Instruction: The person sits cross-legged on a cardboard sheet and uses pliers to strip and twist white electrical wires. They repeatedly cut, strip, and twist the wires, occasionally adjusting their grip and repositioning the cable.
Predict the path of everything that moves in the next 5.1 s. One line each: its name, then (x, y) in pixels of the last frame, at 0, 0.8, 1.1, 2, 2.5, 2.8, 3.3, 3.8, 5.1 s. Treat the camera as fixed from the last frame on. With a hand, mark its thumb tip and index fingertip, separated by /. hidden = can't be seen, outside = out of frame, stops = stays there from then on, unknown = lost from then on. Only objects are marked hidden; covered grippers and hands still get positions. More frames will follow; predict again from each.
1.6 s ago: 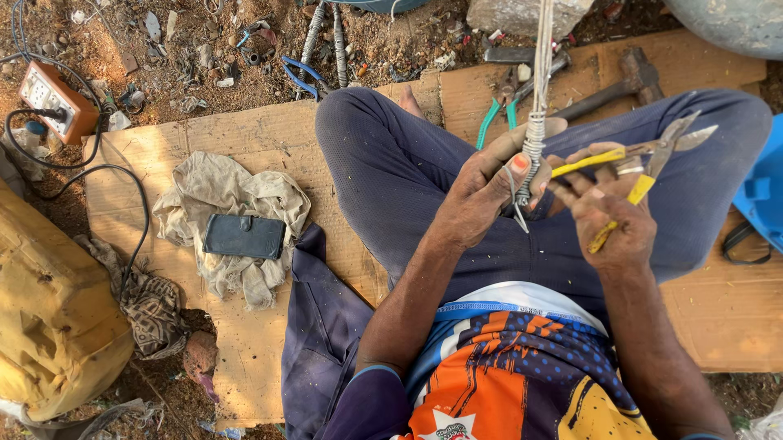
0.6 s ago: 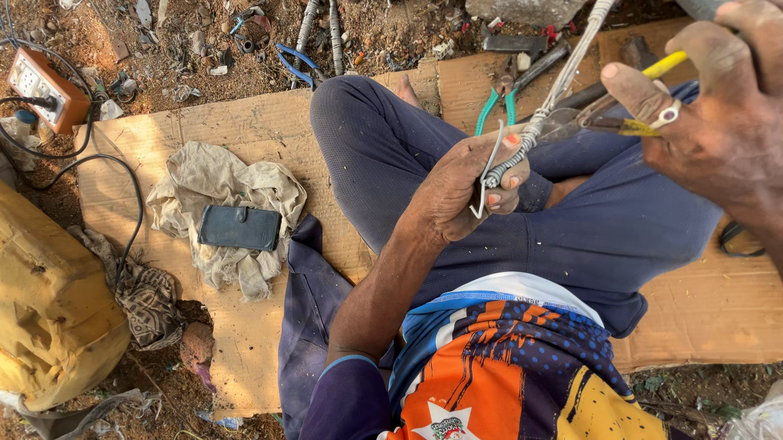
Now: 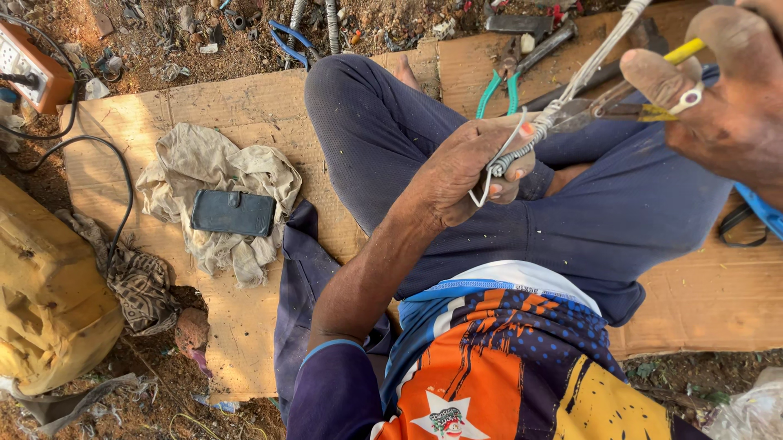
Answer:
white wire bundle with coiled ends: (581, 79) (603, 74) (463, 27) outside outside outside outside outside outside
yellow-handled cutters: (630, 100) (671, 100) (619, 140) (561, 95) (527, 101) (511, 76) (528, 54) (539, 74) (523, 146)
left hand: (520, 117)/(530, 138) (534, 133)/(562, 115) (487, 99)/(496, 45) outside outside outside outside outside outside
right hand: (668, 68)/(628, 59) (666, 109)/(675, 52) (610, 170)/(574, 139) (553, 112)/(521, 111) (513, 101)/(503, 99) (504, 69)/(483, 84) (542, 48)/(500, 56) (568, 48)/(499, 97) (535, 132)/(490, 158)

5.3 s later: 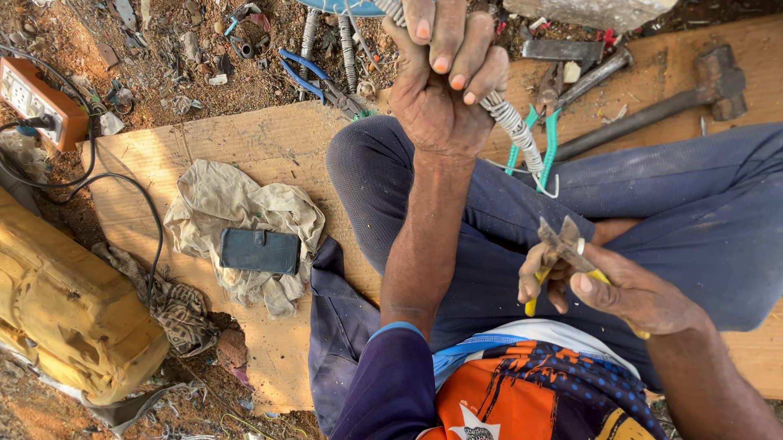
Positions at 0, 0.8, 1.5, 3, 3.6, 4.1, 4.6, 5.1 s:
white wire bundle with coiled ends: (447, 64) (493, 61) (521, 83) (506, 69) (598, 72) (451, 74) (470, 68) (507, 72)
yellow-handled cutters: (569, 263) (579, 217) (577, 205) (613, 135) stops
green-handled pliers: (538, 120) (538, 120) (538, 120) (538, 120) (538, 120) (547, 132) (602, 184) (576, 165)
left hand: (383, 23)/(422, 53) (440, 27)/(476, 45) (479, 39)/(517, 56) (472, 27)/(489, 20) (593, 84)/(614, 58) (418, 67)/(459, 72) (439, 75)/(477, 77) (483, 87)/(520, 91)
right hand: (586, 280)/(529, 266) (594, 204)/(546, 231) (568, 199)/(548, 224) (648, 110)/(638, 101) (570, 103)/(575, 126) (547, 121)/(565, 119) (573, 210)/(552, 179) (557, 189)/(570, 185)

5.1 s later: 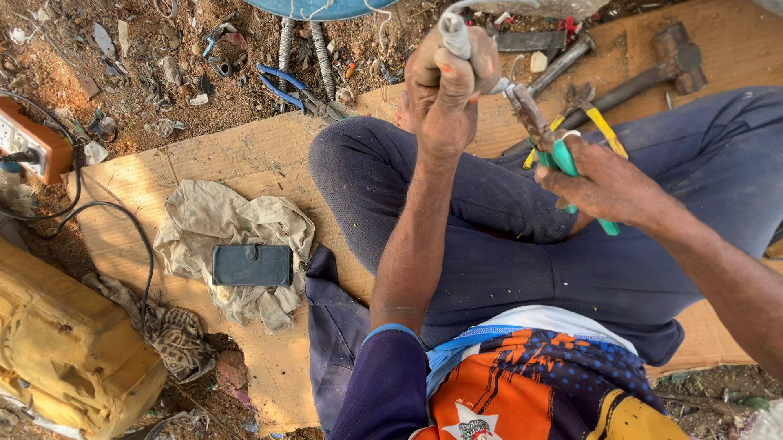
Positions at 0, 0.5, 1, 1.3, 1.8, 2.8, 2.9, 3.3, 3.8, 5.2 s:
white wire bundle with coiled ends: (471, 59) (523, 58) (660, 55) (665, 70) (685, 74) (657, 160) (649, 134) (656, 141) (651, 197) (699, 142)
green-handled pliers: (553, 149) (559, 150) (601, 178) (626, 210) (637, 241) (667, 303) (658, 295) (637, 354) (665, 364) (527, 270)
left hand: (449, 74)/(486, 77) (505, 82)/(535, 70) (541, 107)/(562, 47) (551, 136)/(571, 96) (547, 108)/(567, 90) (547, 212)/(550, 230) (548, 182)/(545, 195) (557, 119)/(558, 108) (539, 208)/(530, 206) (564, 169)/(593, 155)
right hand: (538, 175)/(550, 171) (540, 171)/(570, 161) (581, 204)/(570, 183) (594, 231)/(579, 207) (591, 242)/(589, 199) (642, 289)/(631, 274) (630, 289)/(619, 271) (613, 309)/(597, 274) (648, 343)/(628, 321) outside/(773, 122)

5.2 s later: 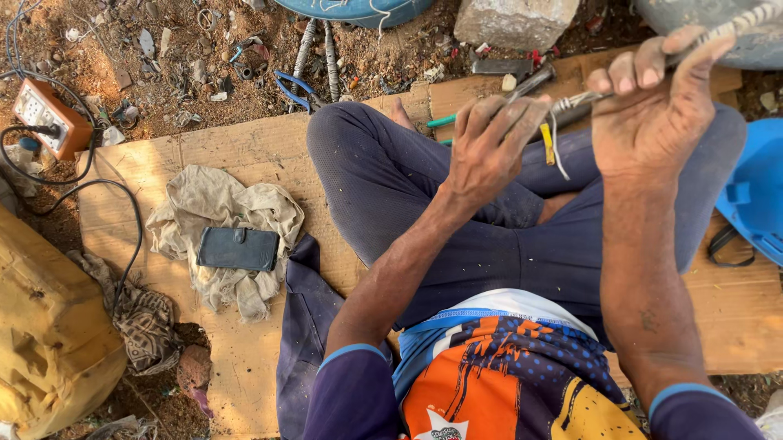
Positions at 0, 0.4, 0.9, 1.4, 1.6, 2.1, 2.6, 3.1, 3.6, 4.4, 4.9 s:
white wire bundle with coiled ends: (618, 86) (634, 109) (612, 102) (612, 127) (596, 135) (617, 150) (629, 95) (622, 128) (634, 122) (621, 109) (605, 135)
left hand: (526, 124)/(544, 100) (569, 153)/(569, 105) (555, 163)/(553, 116) (549, 172)/(559, 133) (548, 172)/(540, 159) (553, 160)/(570, 162) (577, 155)/(592, 166) (553, 165)/(573, 162) (566, 103)/(579, 111) (544, 106)/(580, 97) (532, 132)/(571, 106)
right hand: (717, 57)/(663, 64) (761, 97)/(663, 118) outside/(695, 102) (760, 62)/(696, 87) (727, 68)/(663, 116) outside/(761, 140) outside/(741, 88) (780, 94)/(701, 126) outside/(767, 122) (751, 65)/(681, 105) (769, 55)/(707, 110)

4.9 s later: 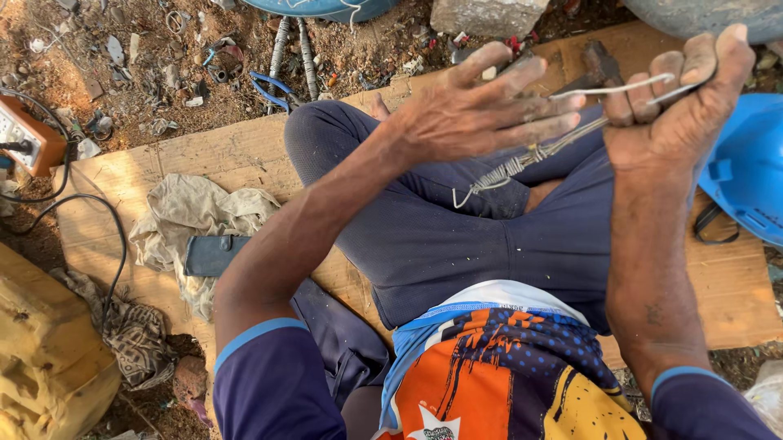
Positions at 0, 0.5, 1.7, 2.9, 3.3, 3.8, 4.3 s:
white wire bundle with coiled ends: (587, 128) (608, 76) (621, 108) (624, 124) (596, 62) (597, 136) (608, 91)
left hand: (514, 128)/(551, 101) (546, 207)/(571, 168) (545, 187)/(553, 143) (522, 108)/(505, 127) (553, 202)/(560, 208) (455, 80)/(456, 90) (499, 164)/(507, 135)
right hand: (747, 40)/(687, 99) outside/(746, 52) outside/(768, 86) outside/(753, 100) outside/(722, 34) outside/(729, 87) outside/(742, 36)

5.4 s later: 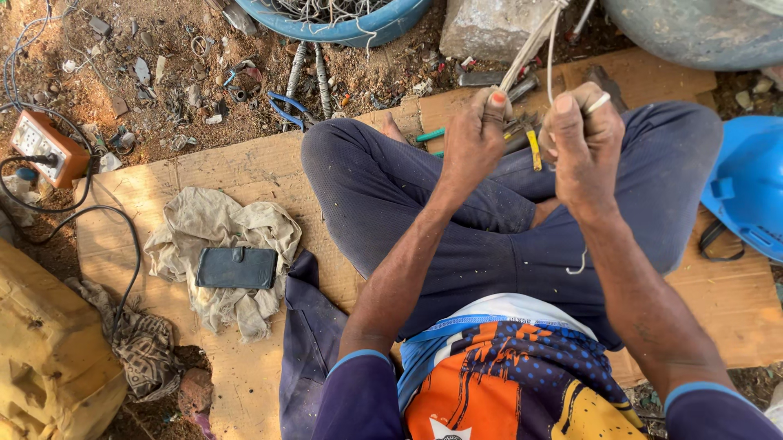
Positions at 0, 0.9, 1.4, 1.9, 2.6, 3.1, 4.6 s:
white wire bundle with coiled ends: (526, 55) (536, 129) (517, 185) (491, 193) (517, 194) (513, 225) (521, 140)
left hand: (499, 92)/(503, 111) (545, 92)/(558, 47) (519, 117)/(545, 106) (509, 124)/(541, 146) (539, 111)/(547, 135) (530, 161)/(530, 184) (540, 46)/(547, 67)
right hand: (567, 102)/(564, 126) (526, 180)/(535, 184) (593, 194)/(586, 215) (631, 108)/(632, 147) (502, 235)/(504, 225) (616, 114)/(614, 152) (529, 149)/(551, 165)

